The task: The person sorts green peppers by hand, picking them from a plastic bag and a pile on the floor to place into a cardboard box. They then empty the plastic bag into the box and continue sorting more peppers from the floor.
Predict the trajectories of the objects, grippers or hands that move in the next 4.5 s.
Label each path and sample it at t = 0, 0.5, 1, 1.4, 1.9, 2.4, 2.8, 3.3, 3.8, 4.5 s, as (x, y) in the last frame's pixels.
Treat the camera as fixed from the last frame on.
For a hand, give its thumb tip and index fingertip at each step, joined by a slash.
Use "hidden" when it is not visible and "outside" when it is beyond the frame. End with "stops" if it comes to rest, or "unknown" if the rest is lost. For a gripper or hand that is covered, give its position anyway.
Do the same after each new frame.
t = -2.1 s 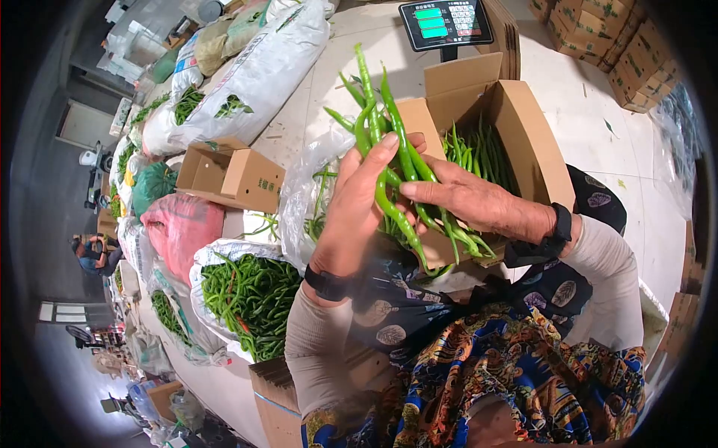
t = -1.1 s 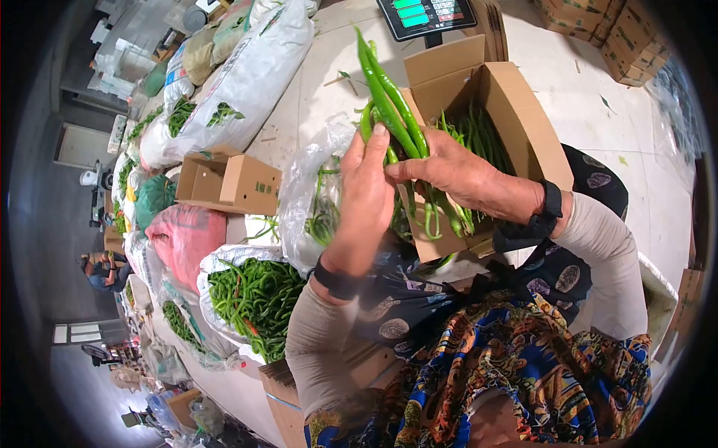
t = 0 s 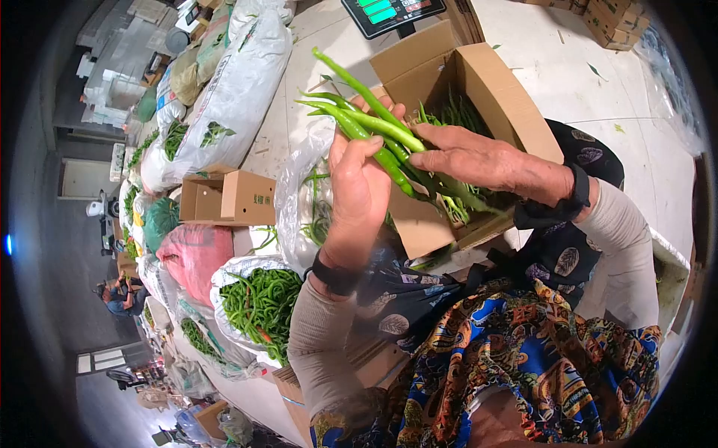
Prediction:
bunch of green peppers: (381, 134) (426, 134) (440, 156) (440, 156) hidden hidden hidden hidden hidden hidden
clear plastic bag: (303, 190) (303, 190) (303, 190) (303, 190) (258, 219) (239, 221) (296, 239) (321, 238) (322, 235) (222, 223)
pile of loose green peppers: hidden hidden hidden (356, 199) (333, 189) (280, 193) (305, 204) (322, 207) (326, 205) (275, 224)
left hand: (376, 134)/(370, 100) (439, 94)/(430, 90) (408, 104)/(410, 105) (297, 235)/(260, 224) (198, 229)/(194, 229) (249, 261)/(255, 240) (311, 309)/(327, 285) (302, 236)/(291, 222) (304, 234)/(300, 234) (171, 244)/(171, 238)
right hand: (416, 161)/(413, 157) (500, 95)/(485, 94) (531, 94)/(516, 96) (508, 106)/(497, 110) (341, 134)/(351, 135) (303, 179)/(287, 159) (346, 184)/(334, 189) (376, 224)/(373, 222) (375, 229)/(373, 221) (328, 195)/(292, 169)

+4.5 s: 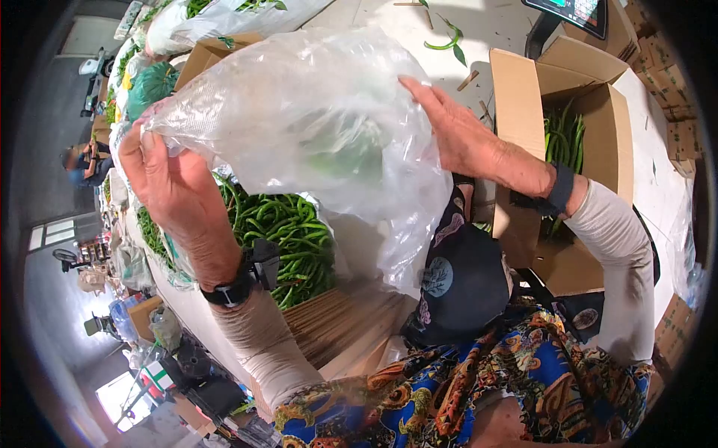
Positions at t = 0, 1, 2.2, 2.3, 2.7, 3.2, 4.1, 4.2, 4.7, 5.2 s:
clear plastic bag: (314, 129) (208, 141) (584, 357) (568, 345) (627, 286) hidden hidden hidden hidden hidden
pile of loose green peppers: (342, 146) (404, 134) (404, 134) (404, 134) (404, 134) (404, 134) (404, 134) (404, 134) (373, 139) (366, 132)
left hand: (157, 133)/(160, 120) (111, 118)/(104, 102) (283, 164)/(282, 137) (287, 161)/(285, 134) (538, 225)/(566, 178) unknown
right hand: (435, 143)/(407, 84) (371, 87)/(350, 48) (364, 168)/(310, 119) (374, 176)/(311, 123) (590, 210)/(574, 161) (689, 240)/(686, 218) (659, 213)/(654, 205) (654, 207)/(649, 199) (620, 210)/(613, 207) (616, 211)/(612, 207)

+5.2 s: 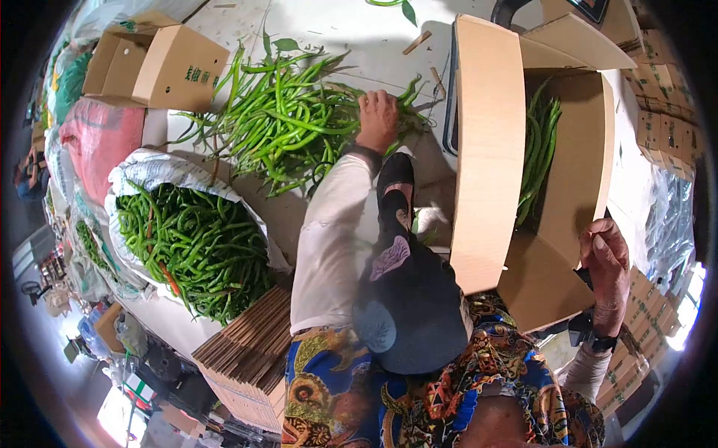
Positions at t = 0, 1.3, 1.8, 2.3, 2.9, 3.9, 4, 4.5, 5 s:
pile of loose green peppers: (286, 114) (618, 321) stops
bunch of green peppers: hidden (343, 108) (226, 60) (677, 270) (662, 226) (624, 226) (630, 224) (619, 213) (640, 239)
long curved green pepper: hidden hidden hidden hidden (658, 274) (611, 240) (618, 238) (614, 240) (619, 249)
left hand: (392, 113)/(389, 103) (361, 122)/(352, 110) outside unknown
right hand: (598, 236)/(593, 228) (610, 250)/(603, 243) (622, 264)/(613, 255) (620, 292)/(592, 261) (618, 290)/(604, 231) (628, 241)/(613, 228) (630, 247)/(614, 230) (613, 236)/(607, 205) (652, 262)/(636, 249)

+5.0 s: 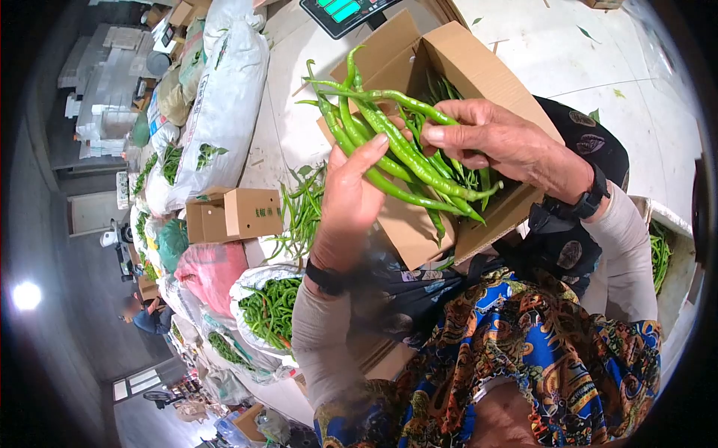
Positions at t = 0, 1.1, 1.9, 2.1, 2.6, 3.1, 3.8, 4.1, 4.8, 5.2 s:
bunch of green peppers: (393, 146) (399, 135) (407, 133) (407, 131) (454, 121) (459, 94) (451, 103) (442, 99) (446, 131) (431, 149)
long curved green pepper: (368, 174) (373, 172) (375, 163) (382, 162) (365, 162) (377, 171) (357, 159) (351, 160) (359, 185) (365, 183)
left hand: (382, 137)/(384, 111) (389, 134)/(388, 108) (388, 123)/(390, 97) (384, 121)/(389, 96) (346, 118)/(371, 101) (357, 127)/(405, 136) (335, 118)/(370, 108) (328, 124)/(356, 112) (335, 128)/(352, 113) (322, 126)/(355, 115)
right hand: (431, 136)/(430, 144) (419, 110)/(418, 115) (415, 148)/(399, 132) (410, 171)/(387, 135) (430, 124)/(424, 116) (424, 111)/(427, 100) (426, 89)/(410, 86) (425, 89)/(398, 90) (418, 113)/(416, 121) (438, 147)/(438, 155)

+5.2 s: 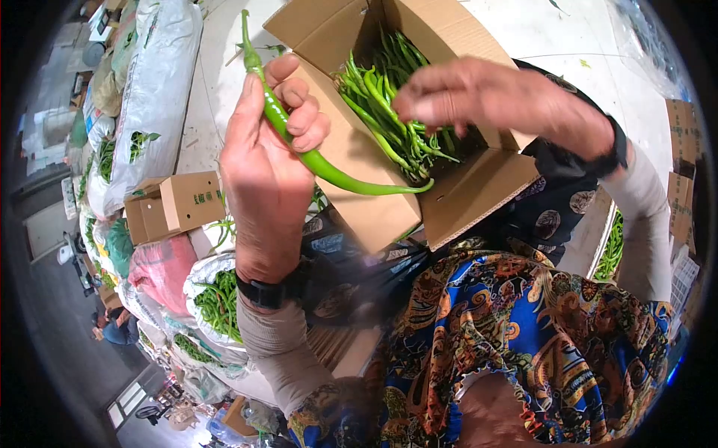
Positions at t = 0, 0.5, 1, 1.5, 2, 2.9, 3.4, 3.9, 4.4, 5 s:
pile of loose green peppers: (210, 204) (210, 204) (210, 204) (210, 204) (210, 204) (210, 204) (195, 219) (223, 205) (239, 195) (243, 205)
long curved green pepper: (309, 157) (603, 92) hidden hidden hidden hidden hidden hidden hidden hidden
left hand: (243, 81)/(291, 63) (361, 98)/(370, 82) (380, 88)/(382, 72) (222, 158)/(233, 143) (337, 232)/(339, 227) (278, 222)/(265, 209) (273, 219)/(266, 218) (288, 208)/(272, 205) (293, 211)/(279, 206) (258, 223)/(248, 220)
right hand: (411, 101)/(405, 114) (607, 82)/(586, 80) (626, 176)/(620, 175) (406, 124)/(388, 109) (414, 108)/(412, 105) (431, 123)/(414, 113) (445, 120)/(422, 107) (453, 127)/(427, 113) (449, 127)/(426, 112) (443, 136)/(415, 118)

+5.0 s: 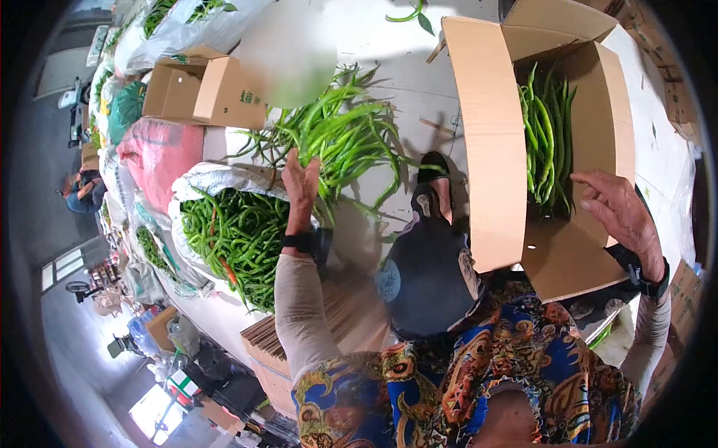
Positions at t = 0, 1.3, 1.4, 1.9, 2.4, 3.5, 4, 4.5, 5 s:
pile of loose green peppers: (331, 134) (415, 143) stops
bunch of green peppers: (314, 151) (656, 186) (653, 191) (620, 153) (594, 159) (617, 136) (641, 169) (580, 97) (607, 147)
green pepper with broken tip: hidden (690, 192) (695, 199) (690, 253) hidden hidden hidden hidden hidden
slender green pepper: hidden hidden hidden hidden (454, 357) (693, 222) (688, 186) (667, 164) hidden
left hand: (319, 159)/(306, 149) (660, 215)/(644, 195) (653, 214)/(642, 197) (628, 157)/(627, 160) (626, 146)/(624, 154) (629, 128)/(620, 133) (643, 207)/(638, 187) (602, 76)/(592, 73) (629, 154)/(623, 138)

